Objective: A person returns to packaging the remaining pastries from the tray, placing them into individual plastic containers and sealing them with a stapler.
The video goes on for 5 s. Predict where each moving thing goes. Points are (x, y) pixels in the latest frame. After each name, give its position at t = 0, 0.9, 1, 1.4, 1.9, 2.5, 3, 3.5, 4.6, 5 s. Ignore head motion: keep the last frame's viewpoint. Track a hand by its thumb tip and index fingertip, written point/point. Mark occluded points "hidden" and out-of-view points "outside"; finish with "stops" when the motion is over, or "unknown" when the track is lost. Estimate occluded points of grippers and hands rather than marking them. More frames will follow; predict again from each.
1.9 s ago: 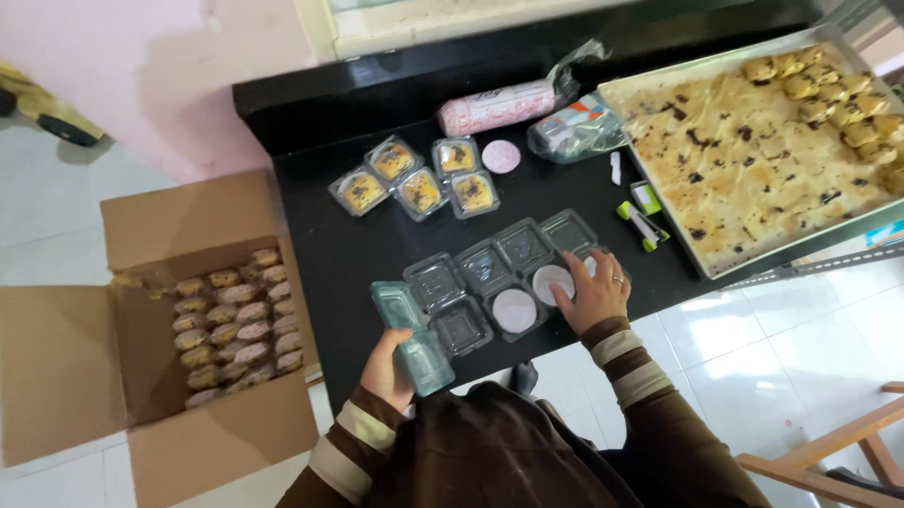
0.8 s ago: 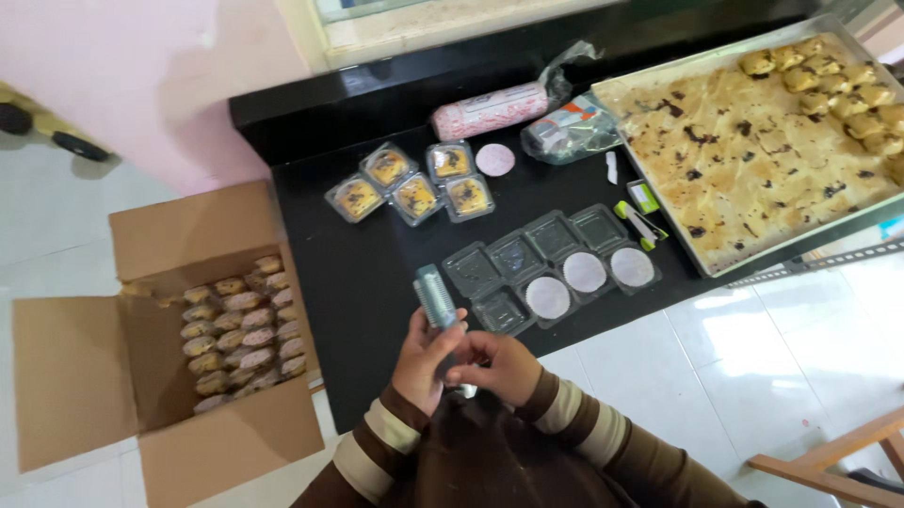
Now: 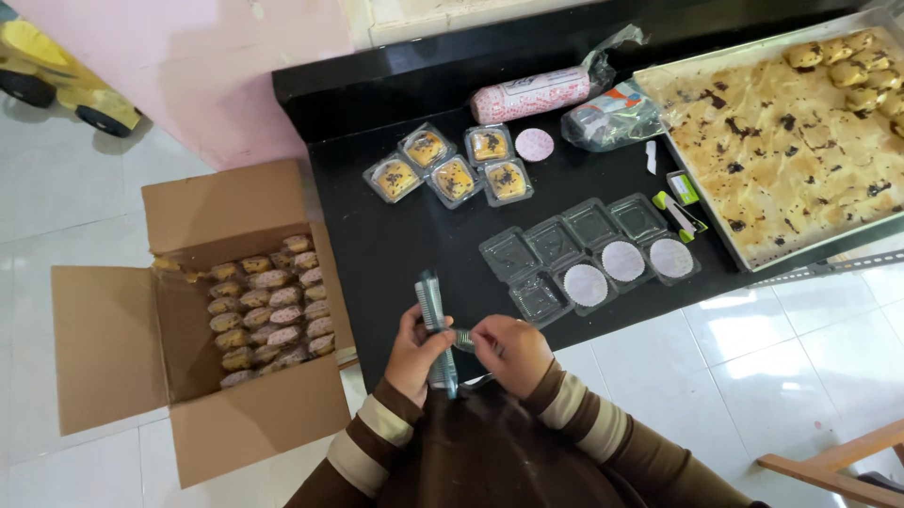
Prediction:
stack of clear plastic containers: (436, 333) (443, 345) (445, 342) (440, 347) (380, 339) (381, 337) (355, 257) (380, 208) stops
clear hinged plastic container: (463, 340) (472, 285) stops
clear hinged plastic container: hidden hidden hidden hidden (433, 340) (423, 312) stops
stack of pink patterned paper liners: (534, 144) (534, 144) (534, 144) (534, 144) (534, 144) (534, 144) (529, 152) (543, 224) (531, 289) (496, 306)
left hand: (455, 336)/(429, 306) (469, 359)/(439, 303) (471, 364)/(441, 304) (461, 354)/(435, 306) (379, 335)/(375, 317) (377, 332)/(383, 309) (345, 246)/(357, 242) (420, 246)/(392, 229) (446, 338)/(444, 318) (467, 321)/(453, 291)
right hand: (470, 339)/(473, 340) (445, 343)/(445, 327) (450, 338)/(449, 325) (446, 329)/(444, 330) (463, 303)/(461, 312) (453, 270)/(457, 279) (541, 187)/(534, 176) (550, 244)/(553, 205) (530, 312)/(542, 309) (493, 329)/(512, 326)

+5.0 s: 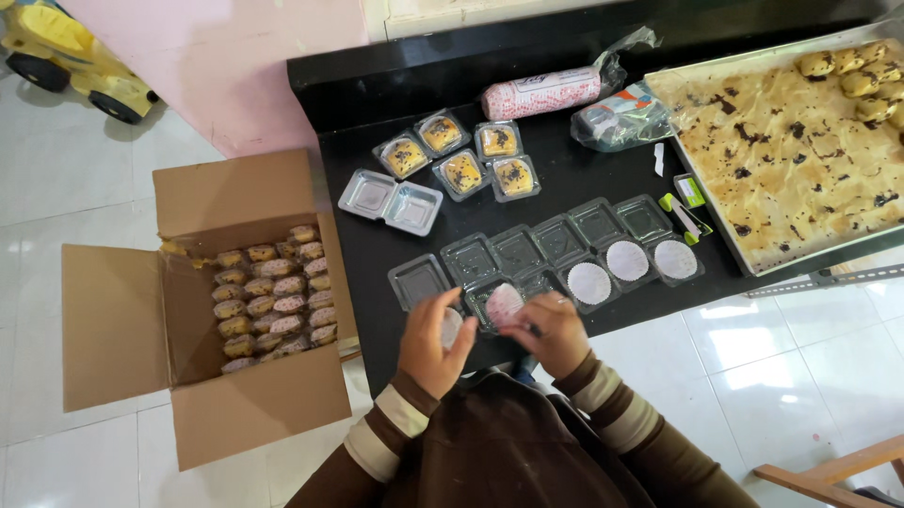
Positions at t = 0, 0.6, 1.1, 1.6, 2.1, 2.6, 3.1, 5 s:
stack of pink patterned paper liners: (503, 305) (484, 306) (496, 312) (495, 311) (473, 314) (472, 322) (384, 276) (425, 218)
round white paper liner: (449, 329) hidden hidden (442, 326) (431, 322) (431, 322) (431, 322) (422, 356)
round white paper liner: hidden (515, 286) (548, 300) stops
round white paper liner: hidden hidden hidden hidden hidden hidden (489, 299) (504, 313)
left hand: (473, 319)/(460, 288) (466, 315)/(468, 300) (469, 311)/(466, 297) (459, 346)/(456, 329) (479, 326)/(472, 290) (472, 328)/(468, 298) (382, 266)/(379, 267) (387, 391)/(366, 373)
right hand: (499, 328)/(518, 325) (527, 298)/(533, 293) (508, 336)/(497, 309) (499, 335)/(505, 328) (487, 342)/(488, 330) (485, 340)/(503, 337) (504, 319)/(496, 307) outside

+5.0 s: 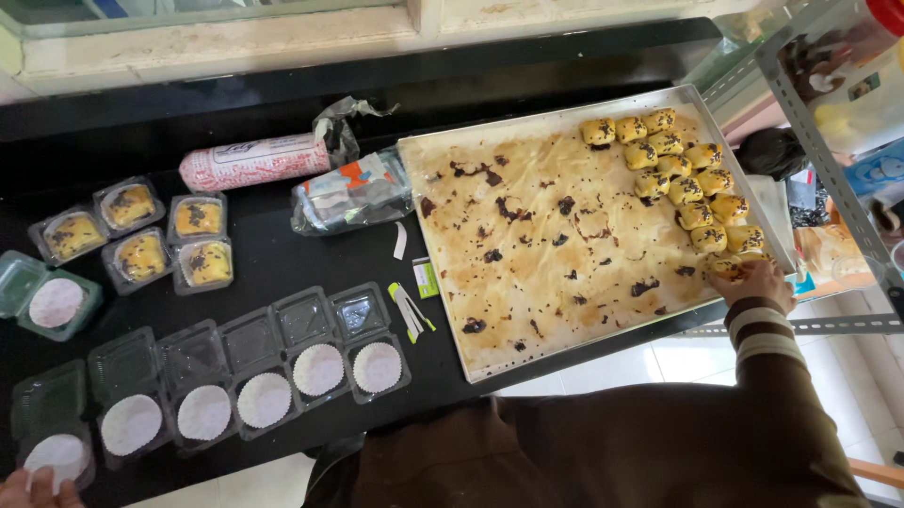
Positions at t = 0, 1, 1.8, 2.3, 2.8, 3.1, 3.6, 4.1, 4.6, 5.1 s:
chocolate-sprinkled pastry: (737, 267) (754, 265) (367, 353) (375, 358) stops
chocolate-sprinkled pastry: (708, 238) (708, 238) (708, 238) (708, 238) (703, 238) (688, 255) (322, 363) (305, 362) (313, 363) (313, 363)
left hand: (71, 482)/(40, 463) (66, 446)/(46, 455) (309, 423)/(312, 415) (296, 395)/(299, 383) (308, 385)/(311, 370) (302, 388)/(303, 373) (311, 414)/(300, 402) (275, 417)/(268, 410) (263, 396)/(260, 388) (274, 407)/(272, 396)
right hand: (708, 275)/(745, 269) (755, 266)/(762, 264) (378, 362)/(408, 329) (543, 275)/(551, 254) (686, 244)/(715, 229) (668, 250)/(694, 260) (324, 375)/(343, 333) (312, 375)/(331, 350) (657, 199)/(679, 192) (646, 189)/(667, 181)

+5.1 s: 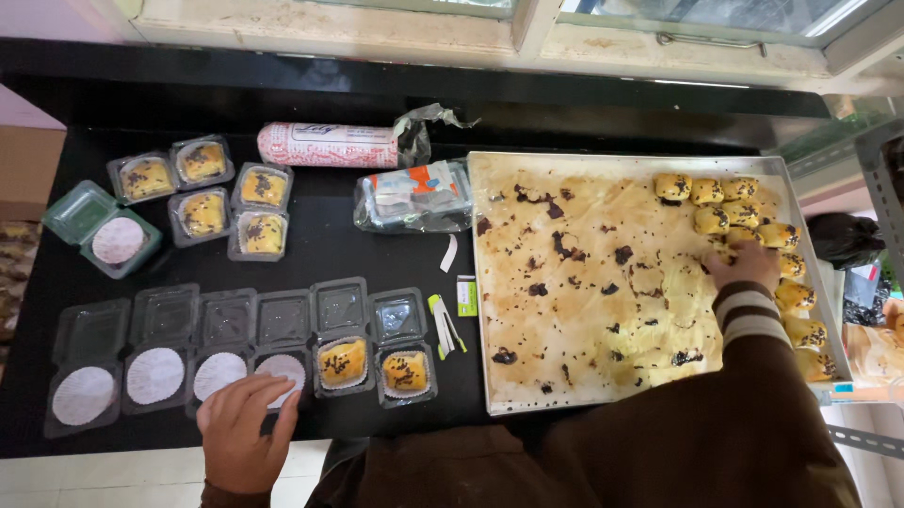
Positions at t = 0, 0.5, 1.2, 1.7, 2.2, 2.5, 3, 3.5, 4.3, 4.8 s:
chocolate-sprinkled pastry: (719, 254) (610, 290) (284, 364) (279, 379) stops
chocolate-sprinkled pastry: (710, 220) (710, 220) (710, 220) (710, 220) (714, 220) (707, 222) (622, 275) (223, 384) stops
left hand: (292, 397)/(292, 385) (262, 401)/(255, 388) (275, 409)/(276, 412) (265, 410)/(267, 403) (270, 404)/(269, 397) (276, 413)/(278, 406) (240, 395)/(242, 388) (213, 422)/(207, 412) (190, 412)/(194, 404) (190, 371)/(193, 363)
right hand: (707, 254)/(730, 250) (623, 287)/(623, 272) (292, 369)/(325, 336) (597, 276)/(609, 275) (699, 227)/(735, 215) (690, 229)/(743, 215) (608, 280)/(639, 263) (228, 393)/(262, 342) (389, 309)/(410, 287) (683, 223)/(705, 222)

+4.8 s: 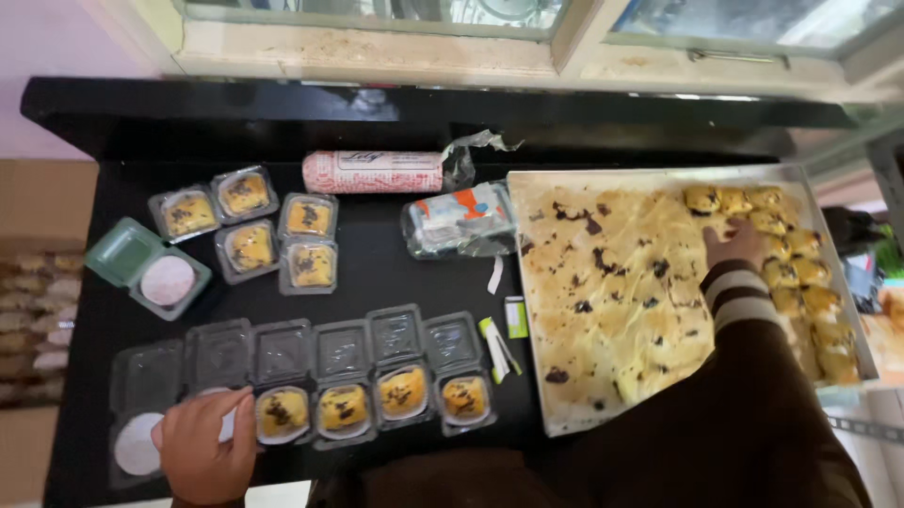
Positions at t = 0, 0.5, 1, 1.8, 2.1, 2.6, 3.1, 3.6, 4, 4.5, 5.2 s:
chocolate-sprinkled pastry: (702, 200) (698, 195) (740, 245) (204, 417) (227, 403) (214, 415) stops
chocolate-sprinkled pastry: (733, 200) (733, 200) (733, 200) (733, 200) (733, 200) (733, 200) (733, 200) (735, 205) (728, 205) (732, 237) (189, 441)
left hand: (246, 401)/(246, 392) (268, 432)/(267, 425) (266, 405)/(267, 397) (204, 469)/(184, 400) (192, 474)/(167, 409) (119, 444)/(115, 394) (62, 410)/(59, 378) (119, 462)/(97, 442) (130, 465)/(118, 434) (120, 435)/(120, 404) (103, 416)/(106, 404)
right hand: (706, 227)/(726, 224) (679, 200)/(709, 186) (741, 225)/(748, 232) (216, 424)/(250, 389) (232, 418)/(265, 382) (356, 361)/(373, 340) (717, 270)/(724, 268) (722, 210)/(751, 206) (712, 211)/(759, 203) (717, 240)/(752, 238) (244, 438)/(275, 389)

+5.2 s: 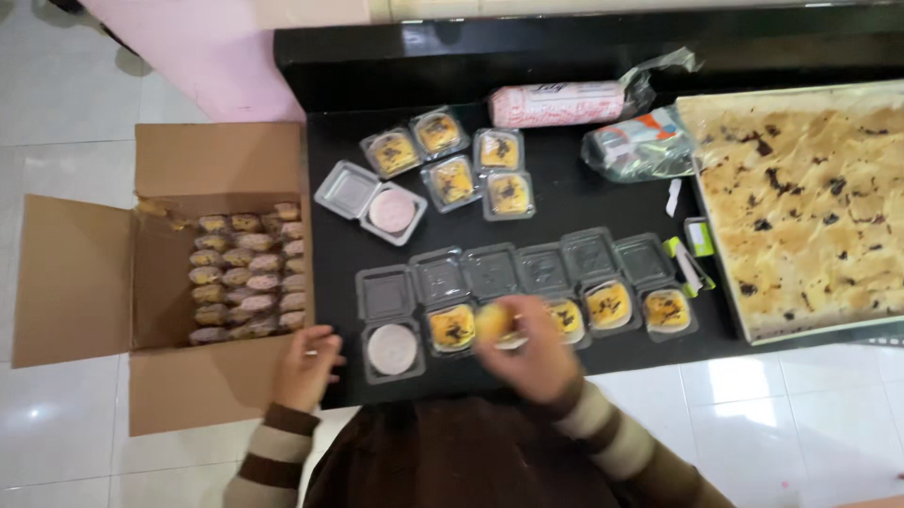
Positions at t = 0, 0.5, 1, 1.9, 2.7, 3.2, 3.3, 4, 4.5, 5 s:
clear hinged plastic container: (388, 322) (388, 322) (388, 322) (379, 333) (419, 373) (525, 401) (537, 390) (580, 351) (585, 340) (485, 342)
chocolate-sprinkled pastry: (494, 323) (388, 343) (385, 347) (381, 330) (423, 370) (524, 401) (535, 390) (578, 351) (584, 341) (484, 340)
green and white stapler: (688, 265) (688, 265) (688, 265) (688, 265) (688, 265) (688, 265) (688, 265) (726, 252) (620, 290) (527, 286)
left hand: (333, 339)/(326, 332) (377, 355)/(377, 340) (377, 356)/(375, 340) (386, 371)/(389, 352) (387, 337)/(403, 329) (516, 364)/(513, 358) (523, 358)/(520, 352) (563, 325)/(556, 321) (576, 320)/(568, 319) (469, 315)/(463, 312)
right hand: (482, 344)/(502, 302) (382, 365)/(408, 334) (383, 364)/(395, 332) (412, 345)/(411, 343) (445, 344)/(444, 344) (539, 372)/(539, 371) (591, 330)/(583, 321) (721, 250)/(709, 255) (594, 282)/(590, 295) (506, 273)/(506, 285)

